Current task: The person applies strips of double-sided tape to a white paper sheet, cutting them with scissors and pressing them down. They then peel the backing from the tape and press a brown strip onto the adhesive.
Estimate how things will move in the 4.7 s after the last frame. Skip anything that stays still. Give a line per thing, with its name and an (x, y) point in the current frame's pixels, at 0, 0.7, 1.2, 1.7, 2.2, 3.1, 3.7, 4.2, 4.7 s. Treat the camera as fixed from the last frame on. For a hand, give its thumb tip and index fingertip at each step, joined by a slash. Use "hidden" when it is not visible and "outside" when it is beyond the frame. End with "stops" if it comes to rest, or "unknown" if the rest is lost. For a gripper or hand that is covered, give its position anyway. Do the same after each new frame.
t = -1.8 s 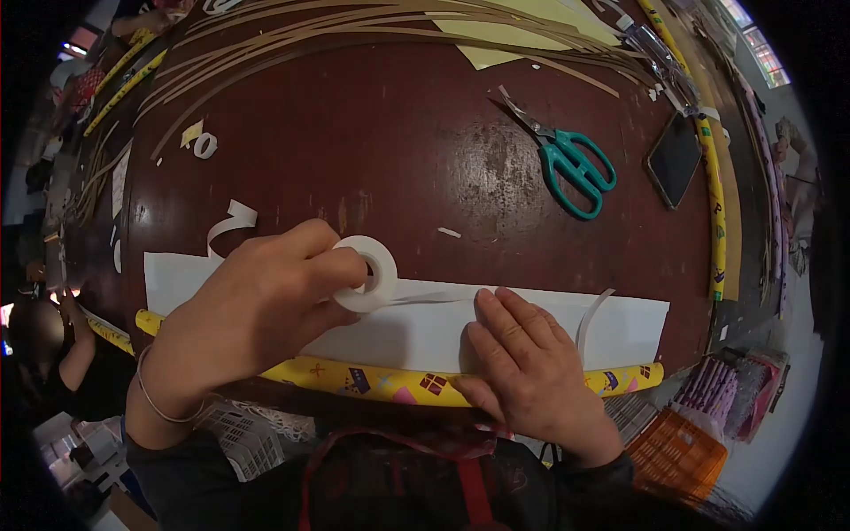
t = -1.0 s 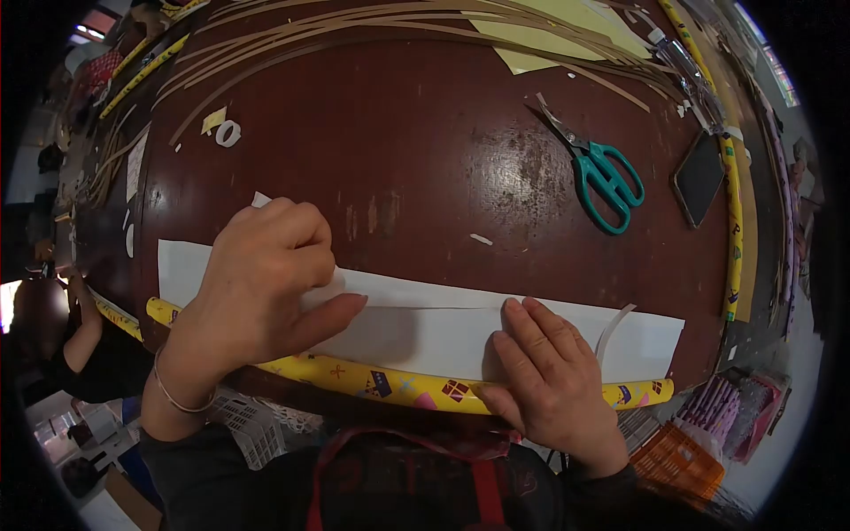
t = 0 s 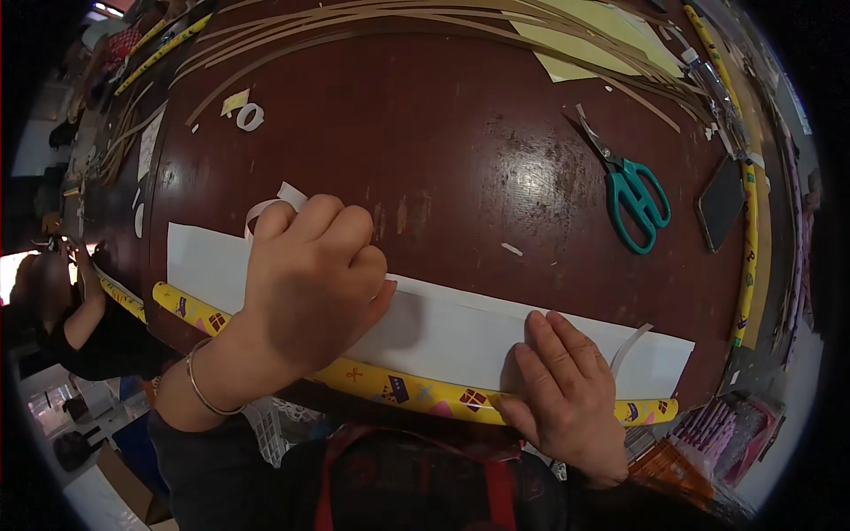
white double-sided tape roll: hidden hidden hidden (427, 278) (398, 276) (357, 272) stops
teal-handled scissors: (623, 183) (623, 183) (623, 183) (623, 183) (623, 183) (623, 183) (623, 183) (620, 176) (623, 206)
partly rolled white and yellow wrapping paper: (432, 345) (426, 343) (425, 345) (429, 348) (426, 342) (424, 324) (425, 298) stops
left hand: (371, 288)/(350, 285) (363, 293)/(352, 288) (364, 300)/(350, 291) (450, 280)/(404, 276) (501, 252)/(472, 234) (380, 275)/(349, 273) (386, 280)/(353, 277) (386, 281)/(353, 276) (387, 280)/(359, 265)
right hand: (501, 403)/(525, 351) (501, 402)/(526, 351) (501, 402)/(528, 350) (503, 401)/(528, 350) (504, 398)/(527, 349) (510, 391)/(533, 348) (588, 320)/(611, 288) (628, 216)/(637, 194) (620, 253)/(639, 203)

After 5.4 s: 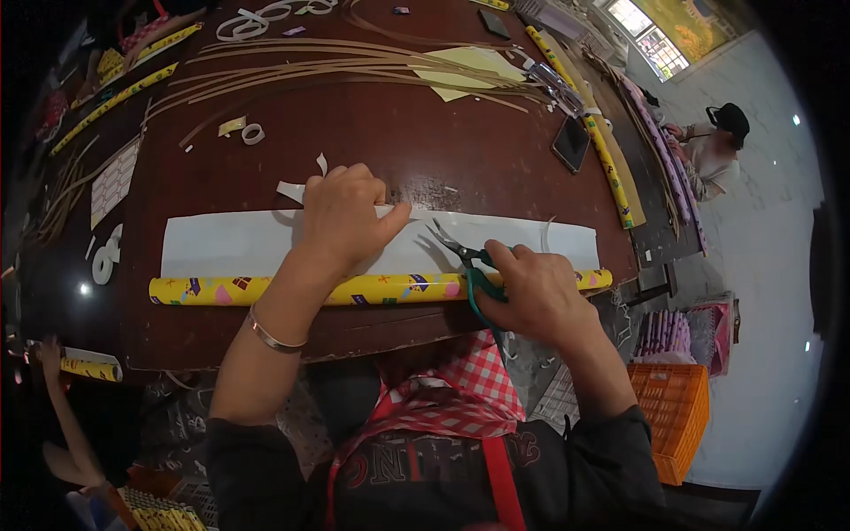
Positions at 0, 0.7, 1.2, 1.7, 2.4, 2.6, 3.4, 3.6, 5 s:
white double-sided tape roll: (380, 212) (386, 206) (387, 206) (387, 207) (372, 200) (359, 183) (356, 163) stops
teal-handled scissors: (470, 262) (449, 256) (449, 252) (443, 252) (445, 246) (459, 235) (475, 156) stops
partly rolled white and yellow wrapping paper: (394, 256) (394, 256) (394, 256) (394, 256) (394, 256) (394, 256) (394, 256) (394, 256) (454, 244)
left hand: (401, 210)/(374, 210) (410, 207)/(383, 205) (412, 206)/(385, 203) (411, 207)/(385, 206) (405, 197)/(373, 204) (398, 174)/(371, 189) (374, 180)/(355, 172) (372, 179)/(356, 169) (484, 268)/(481, 258)
right hand: (483, 293)/(496, 256) (457, 282)/(486, 260) (449, 275)/(485, 257) (440, 273)/(476, 260) (450, 271)/(473, 250) (466, 261)/(489, 238) (489, 172)/(491, 158) (468, 208)/(452, 190) (512, 294)/(523, 268)

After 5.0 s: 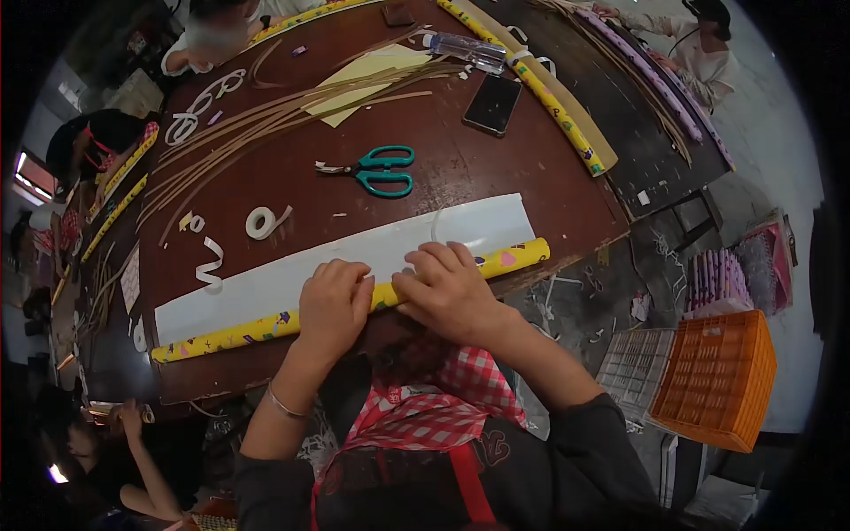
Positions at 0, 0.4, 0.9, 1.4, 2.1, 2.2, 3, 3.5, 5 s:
partly rolled white and yellow wrapping paper: (364, 262) (369, 261) (373, 255) (366, 262) (369, 261) (369, 261) (370, 255) (337, 275) (326, 267)
white tape backing strip: (436, 226) (441, 243) (476, 217) (487, 183) hidden hidden hidden hidden hidden
left hand: (370, 284)/(364, 275) (368, 282)/(365, 278) (390, 288)/(380, 274) (396, 302)/(384, 281) (391, 307)/(381, 284) (387, 309)/(377, 286) (384, 301)/(379, 285) (502, 191)/(503, 188) (509, 190)/(507, 186)
right hand: (405, 303)/(395, 277) (439, 251)/(452, 246) (480, 250)/(471, 239) (476, 220)/(472, 209) (673, 249)/(680, 242) (668, 234)/(674, 231) (500, 240)/(509, 228) (497, 247)/(505, 224) (496, 248)/(506, 223)

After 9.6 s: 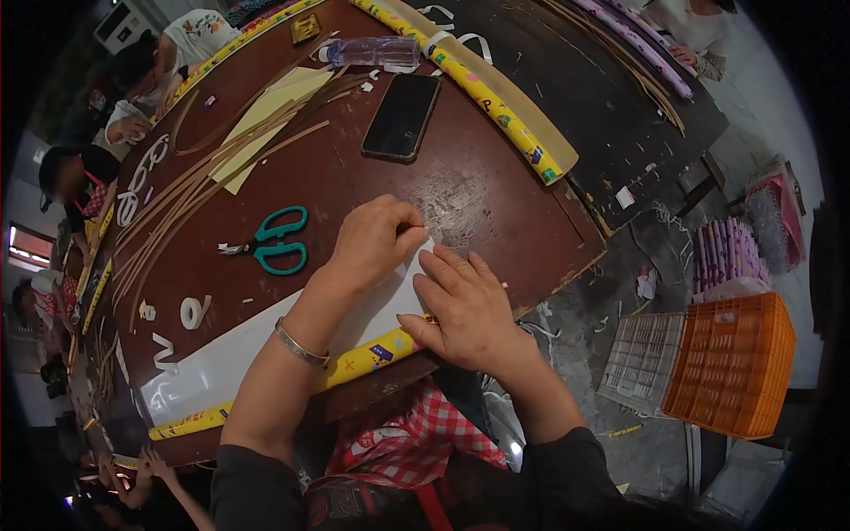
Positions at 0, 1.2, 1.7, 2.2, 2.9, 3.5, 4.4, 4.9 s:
partly rolled white and yellow wrapping paper: (247, 357) (248, 347) (248, 347) (248, 346) (249, 348) (305, 334) (281, 349) (268, 349)
white tape backing strip: hidden hidden hidden hidden (428, 242) (309, 291) (198, 363) (197, 363)
left hand: (422, 233)/(414, 230) (420, 234)/(417, 227) (414, 233)/(415, 222) (417, 235)/(415, 226) (419, 235)/(415, 231) (261, 305)/(258, 305) (179, 365)/(178, 366) (368, 321)/(358, 313)

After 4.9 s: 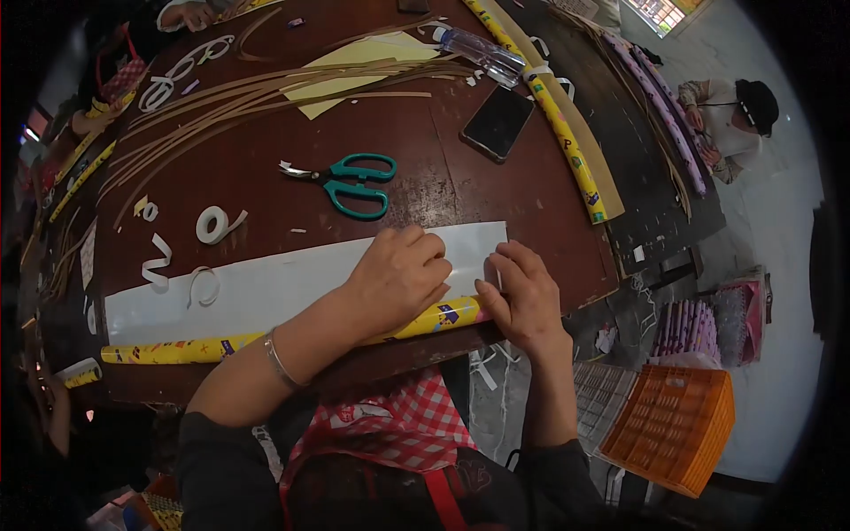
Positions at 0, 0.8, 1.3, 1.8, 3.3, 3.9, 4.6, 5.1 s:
partly rolled white and yellow wrapping paper: (312, 289) (305, 290) (303, 290) (304, 290) (297, 297) (326, 297) (355, 293) (355, 293)
left hand: (440, 288)/(437, 277) (433, 284)/(432, 273) (435, 285)/(432, 275) (435, 286)/(430, 276) (435, 286)/(428, 279) (339, 244)/(337, 238) (381, 247)/(372, 240) (376, 241)/(367, 237)
right hand: (480, 284)/(495, 262) (475, 286)/(506, 249) (474, 279)/(502, 244) (476, 275)/(499, 239) (468, 296)/(477, 253) (428, 311)/(441, 271) stops

